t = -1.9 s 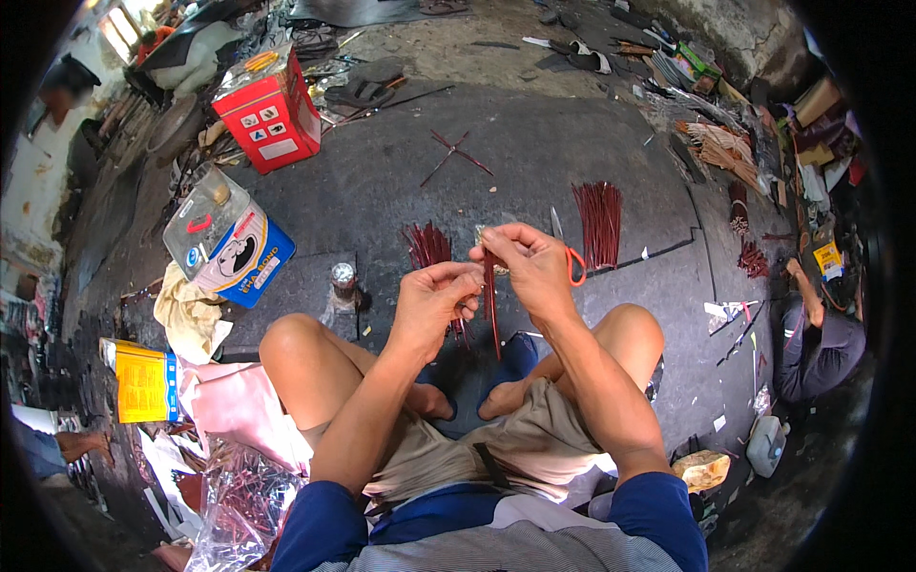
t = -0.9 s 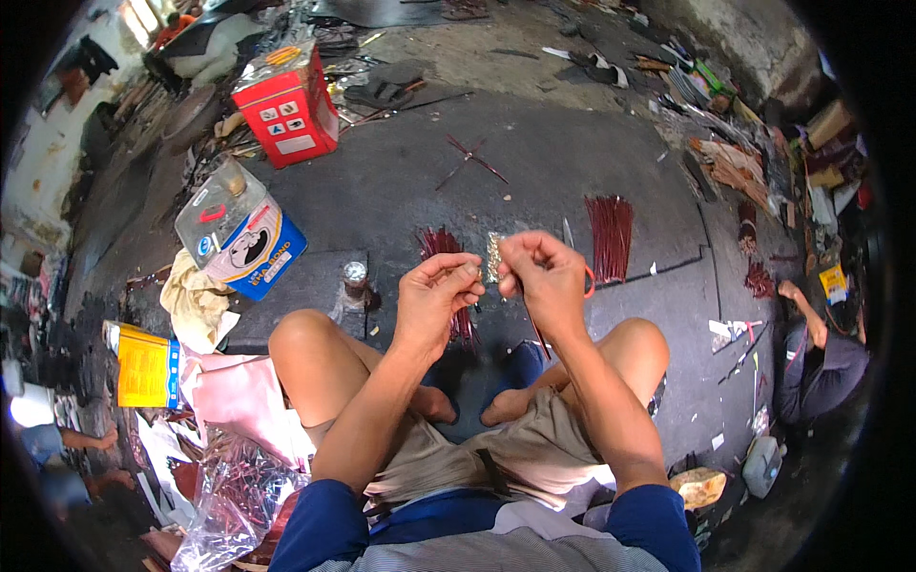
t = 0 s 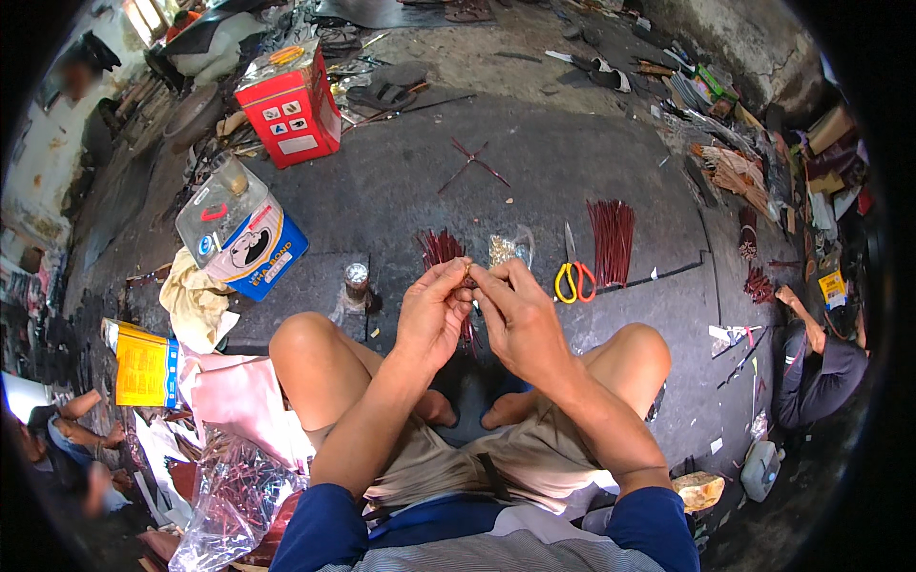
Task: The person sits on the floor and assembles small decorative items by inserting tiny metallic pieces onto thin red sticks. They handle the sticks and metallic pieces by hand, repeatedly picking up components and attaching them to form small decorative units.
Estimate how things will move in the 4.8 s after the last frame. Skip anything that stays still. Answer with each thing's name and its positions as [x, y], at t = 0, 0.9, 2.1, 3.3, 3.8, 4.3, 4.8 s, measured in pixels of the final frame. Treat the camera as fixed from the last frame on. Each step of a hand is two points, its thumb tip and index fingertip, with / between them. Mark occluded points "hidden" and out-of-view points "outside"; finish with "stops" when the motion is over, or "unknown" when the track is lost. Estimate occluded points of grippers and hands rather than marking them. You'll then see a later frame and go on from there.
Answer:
thin red strip: [471, 283] [486, 276] [506, 287] [509, 289] [510, 291] [507, 287] [513, 295]
tiny metal ornament: [467, 265] [479, 269] [487, 272] [492, 282] [495, 283] [488, 277] [491, 287]
left hand: [456, 265]/[463, 262] [465, 262]/[474, 260] [478, 267]/[482, 266] [489, 286]/[493, 281] [484, 284]/[489, 278] [480, 277]/[486, 275] [480, 289]/[481, 285]
right hand: [485, 296]/[480, 269] [491, 283]/[491, 268] [497, 279]/[502, 276] [504, 286]/[505, 286] [504, 281]/[506, 284] [501, 282]/[505, 278] [501, 293]/[506, 293]

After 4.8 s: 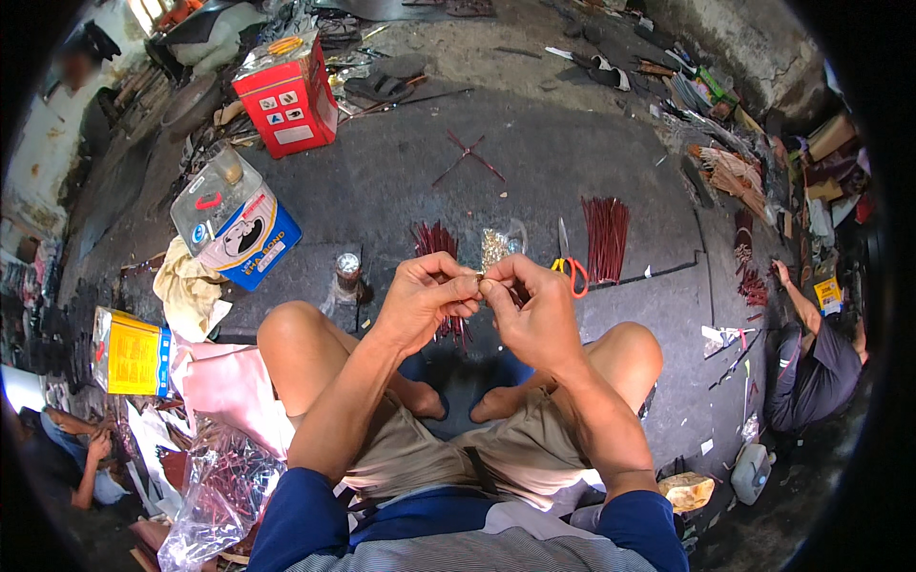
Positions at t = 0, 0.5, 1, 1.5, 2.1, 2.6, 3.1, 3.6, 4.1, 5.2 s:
thin red strip: [501, 286] [503, 280] [501, 282] [496, 277] [478, 279] [476, 285] [488, 285] [471, 286] [480, 278] [473, 290]
left hand: [468, 279]/[469, 275] [466, 258]/[473, 262] [469, 267]/[472, 266] [466, 271]/[466, 256] [459, 274]/[460, 263] [461, 284]/[466, 274] [464, 278]/[466, 266] [465, 272]/[465, 267] [466, 261]/[468, 260] [462, 283]/[464, 281]
right hand: [489, 284]/[494, 284] [490, 277]/[497, 273] [492, 279]/[496, 276] [490, 273]/[490, 264] [481, 283]/[484, 271] [481, 295]/[483, 282] [484, 281]/[483, 276] [478, 288]/[471, 277] [480, 288]/[482, 274] [482, 297]/[488, 294]

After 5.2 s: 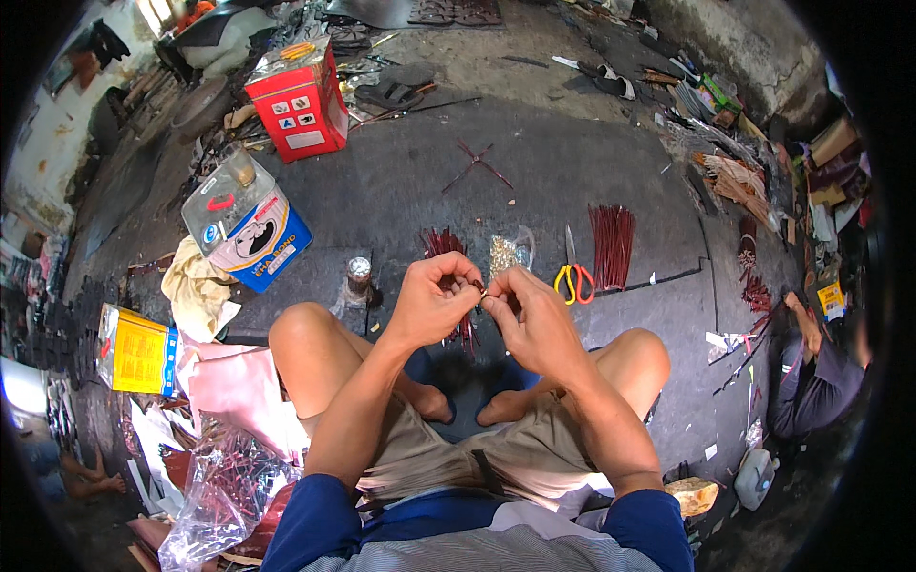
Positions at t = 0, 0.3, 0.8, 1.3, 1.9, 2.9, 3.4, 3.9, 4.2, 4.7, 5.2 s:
thin red strip: [485, 293] [498, 285] [510, 288] [514, 250] [523, 247] [526, 236] [513, 253] [513, 255] [512, 256] [506, 241] [499, 246]
thin red strip: hidden hidden hidden hidden hidden [485, 210] [495, 235] [495, 238] [495, 238] [504, 233] [503, 236]
tiny metal ornament: [484, 292] [495, 281] [502, 256] [512, 234] [520, 231] [530, 217] [514, 234] [511, 233] [512, 235] [500, 238] [494, 242]
left hand: [474, 287]/[476, 285] [487, 279]/[484, 272] [496, 255]/[494, 251] [421, 233]/[419, 232] [449, 264]/[443, 263] [477, 224]/[480, 218] [484, 248]/[482, 251] [485, 248]/[483, 252] [483, 247]/[480, 243] stops
right hand: [494, 300]/[500, 297] [507, 286]/[507, 283] [505, 257]/[505, 263] [518, 236]/[516, 242] [526, 232]/[526, 239] [545, 218]/[538, 225] [529, 236]/[521, 240] [522, 236]/[518, 239] [522, 240]/[518, 243] [511, 250]/[513, 246] [507, 254]/[510, 249]

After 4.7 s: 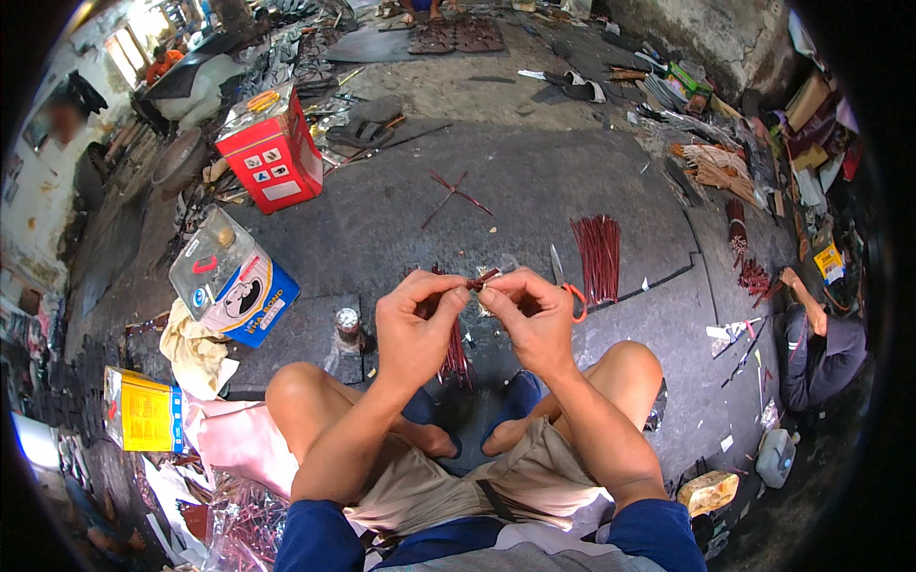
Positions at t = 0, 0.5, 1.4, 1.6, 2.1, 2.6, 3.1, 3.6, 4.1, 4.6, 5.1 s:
thin red strip: [479, 287] [473, 293] [477, 311] [478, 313] [482, 308] [486, 310] [509, 351] [509, 349] [481, 284] [481, 312] [495, 303]
thin red strip: [477, 280] [476, 283] [485, 277] [485, 282] [490, 279] [497, 286] [495, 278] [497, 275] [497, 280] [497, 295] [514, 319]
tiny metal ornament: [474, 285] [468, 290] [473, 300] [472, 302] [478, 300] [482, 299] [481, 292] [482, 291] [478, 298] [477, 307] [494, 320]
left hand: [462, 295]/[461, 286] [456, 294]/[456, 289] [462, 299]/[460, 293] [465, 301]/[466, 290] [473, 299]/[472, 288] [478, 305]/[477, 293] [478, 299]/[473, 286] [476, 296]/[470, 290] [470, 302]/[460, 295] [471, 307]/[473, 293] [481, 322]/[486, 312]

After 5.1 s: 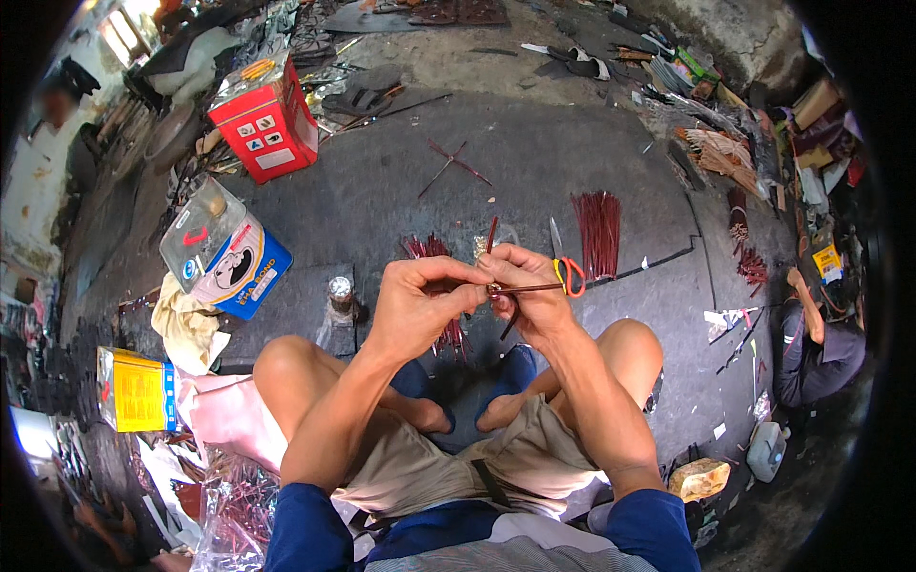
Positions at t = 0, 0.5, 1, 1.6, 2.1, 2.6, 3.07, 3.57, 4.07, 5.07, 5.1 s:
thin red strip: [495, 272] [501, 272] [473, 265] [494, 298] [477, 273] [511, 245] [515, 250] [511, 251] [508, 250] [519, 251] [519, 250]
thin red strip: [515, 289] [520, 288] [481, 237] [486, 241] [487, 244] [495, 248] [487, 234] [485, 242] [488, 244] [485, 287] [486, 287]
tiny metal ornament: [494, 289] [499, 295] [467, 260] [468, 264] [469, 266] [483, 263] [483, 261] [478, 264] [479, 263] [485, 278] [486, 278]
left hand: [481, 291]/[485, 280] [487, 296]/[493, 283] [456, 252]/[456, 250] [461, 256]/[463, 254] [464, 257]/[463, 254] [480, 268]/[477, 257] [483, 271]/[475, 255] [475, 272]/[465, 242] [475, 274]/[469, 250] [481, 277]/[465, 270] [480, 276]/[466, 269]
right hand: [488, 254]/[483, 269] [491, 250]/[490, 265] [480, 267]/[477, 266] [477, 268]/[474, 265] [478, 269]/[477, 269] [496, 259]/[493, 260] [498, 256]/[495, 257] [491, 262]/[491, 261] [491, 262]/[490, 260] [506, 253]/[498, 264] [507, 253]/[497, 264]

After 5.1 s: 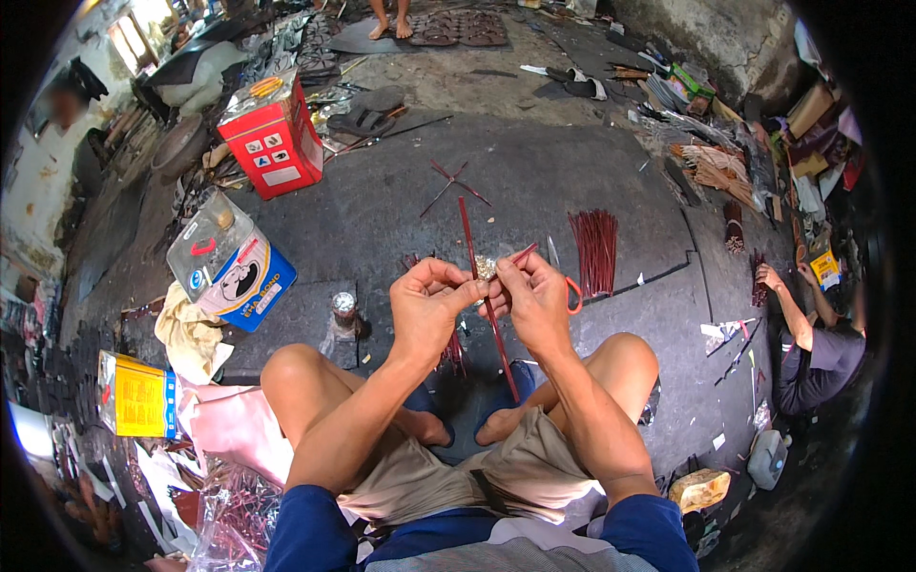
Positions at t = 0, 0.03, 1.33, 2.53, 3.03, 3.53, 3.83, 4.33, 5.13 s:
thin red strip: [515, 259] [516, 259] [505, 250] [462, 268] [467, 282] [469, 282] [465, 269] [494, 252] [494, 253]
thin red strip: [484, 293] [484, 293] [492, 286] [468, 259] [473, 257] [465, 256] [458, 255] [456, 255] [463, 260]
tiny metal ornament: [484, 285] [484, 284] [489, 280] [479, 269] [486, 270] [485, 267] [478, 271] [466, 266] [473, 271]
left hand: [479, 283]/[465, 277] [479, 282]/[466, 276] [482, 283]/[482, 278] [467, 271]/[469, 267] [477, 274]/[479, 264] [475, 274]/[479, 262] [469, 277]/[476, 281] [465, 269]/[468, 276] [467, 277]/[470, 285]
right hand: [504, 261]/[495, 272] [504, 261]/[495, 271] [499, 256]/[492, 272] [488, 278]/[484, 276] [494, 277]/[495, 278] [490, 281]/[497, 273] [489, 284]/[494, 277] [480, 262]/[476, 271] [483, 269]/[479, 267]

